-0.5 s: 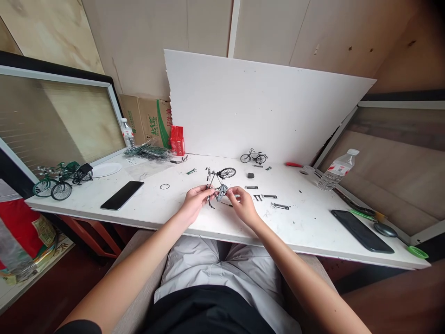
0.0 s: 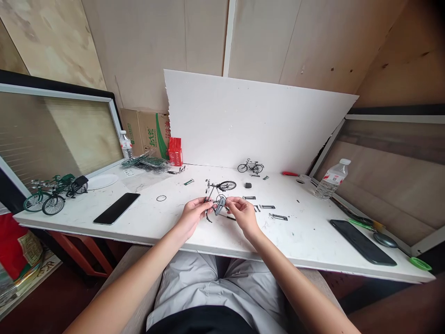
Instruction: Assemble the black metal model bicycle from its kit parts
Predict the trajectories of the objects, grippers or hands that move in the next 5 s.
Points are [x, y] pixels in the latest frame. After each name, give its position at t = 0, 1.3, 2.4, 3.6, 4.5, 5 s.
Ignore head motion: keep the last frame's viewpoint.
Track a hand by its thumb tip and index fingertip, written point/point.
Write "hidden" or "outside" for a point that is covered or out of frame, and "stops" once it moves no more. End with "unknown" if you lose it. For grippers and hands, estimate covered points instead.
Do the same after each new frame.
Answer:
right hand: [226, 199]/[225, 200] [224, 202]/[223, 203] [223, 204]/[224, 203] [218, 208]/[219, 214] [219, 206]/[220, 212] [218, 208]/[220, 208]

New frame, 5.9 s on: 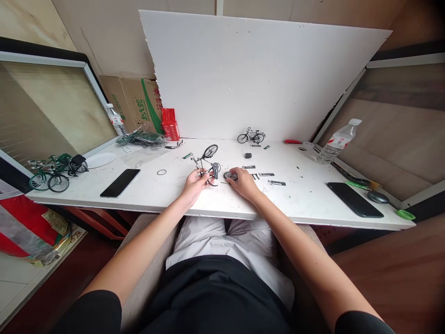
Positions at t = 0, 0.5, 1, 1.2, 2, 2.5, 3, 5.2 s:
partly assembled black model bicycle: [208, 164] [208, 165] [208, 166] [207, 165] [208, 165] [208, 165] [207, 165] [177, 158]
loose spoked model wheel: [229, 175] [228, 176] [236, 169] [236, 170] [233, 178] stops
left hand: [211, 173]/[205, 172] [212, 173]/[205, 172] [212, 173]/[205, 173] [212, 173]/[205, 172] [211, 174]/[205, 172] [212, 174]/[205, 173] [211, 173]/[205, 172] [181, 164]/[175, 164]
right hand: [229, 179]/[229, 173] [226, 179]/[228, 173] [240, 170]/[237, 169] [240, 169]/[239, 164] [262, 163]/[256, 160] [250, 176]/[240, 168] [242, 172]/[241, 165] [317, 153]/[315, 153]

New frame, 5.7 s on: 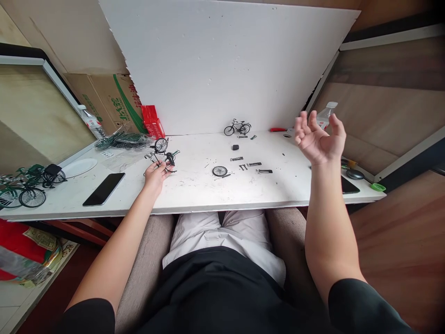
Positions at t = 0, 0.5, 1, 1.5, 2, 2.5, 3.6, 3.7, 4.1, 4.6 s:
partly assembled black model bicycle: [163, 157] [163, 157] [163, 157] [163, 157] [160, 156] [101, 145] [114, 147] [116, 145] [120, 145] [121, 146]
left hand: [168, 162]/[162, 163] [168, 162]/[162, 163] [168, 162]/[162, 163] [168, 161]/[162, 163] [163, 161]/[158, 161] [109, 154]/[104, 153] [120, 154]/[115, 154] [122, 154]/[117, 154] [126, 154]/[122, 153] [127, 154]/[123, 153]
right hand: [319, 119]/[298, 119] [252, 151]/[252, 153] [247, 167]/[246, 160] [248, 174]/[246, 161] [248, 174]/[246, 162] [251, 166]/[253, 159] [243, 160]/[244, 157] [243, 163]/[244, 159] [246, 165]/[248, 160] [244, 168]/[246, 161]

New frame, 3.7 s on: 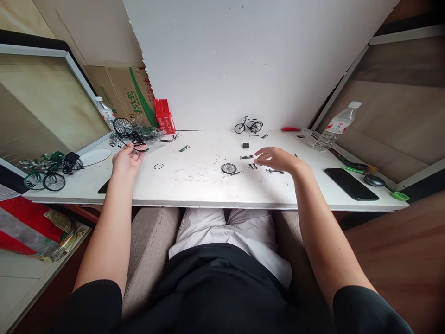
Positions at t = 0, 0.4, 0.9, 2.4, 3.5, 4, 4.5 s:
partly assembled black model bicycle: [129, 137] [133, 138] [135, 139] [141, 141] stops
left hand: [135, 146]/[130, 146] [138, 147]/[135, 146] [139, 147]/[136, 146] [145, 150]/[140, 148] stops
right hand: [254, 162]/[254, 158] [257, 165]/[258, 159] [254, 167]/[256, 160] [228, 180]/[224, 173] [225, 185]/[221, 177] stops

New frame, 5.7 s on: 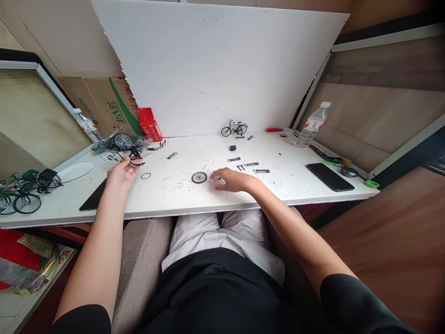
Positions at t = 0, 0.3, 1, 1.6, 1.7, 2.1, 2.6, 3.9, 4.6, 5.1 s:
partly assembled black model bicycle: [129, 151] [129, 151] [132, 149] [164, 151] [167, 151] [178, 154] [175, 153] [171, 153] stops
left hand: [131, 160]/[128, 159] [132, 160]/[128, 158] [135, 159]/[131, 157] [161, 164]/[157, 155] [166, 164]/[162, 155] [173, 164]/[173, 157] [171, 163]/[170, 156] stops
right hand: [214, 188]/[210, 180] [215, 186]/[211, 177] [228, 176]/[225, 168] [227, 175]/[225, 168] [227, 176]/[225, 168] [227, 177]/[226, 169] [243, 172]/[238, 161] [328, 109]/[325, 109] [241, 138]/[244, 146] unknown

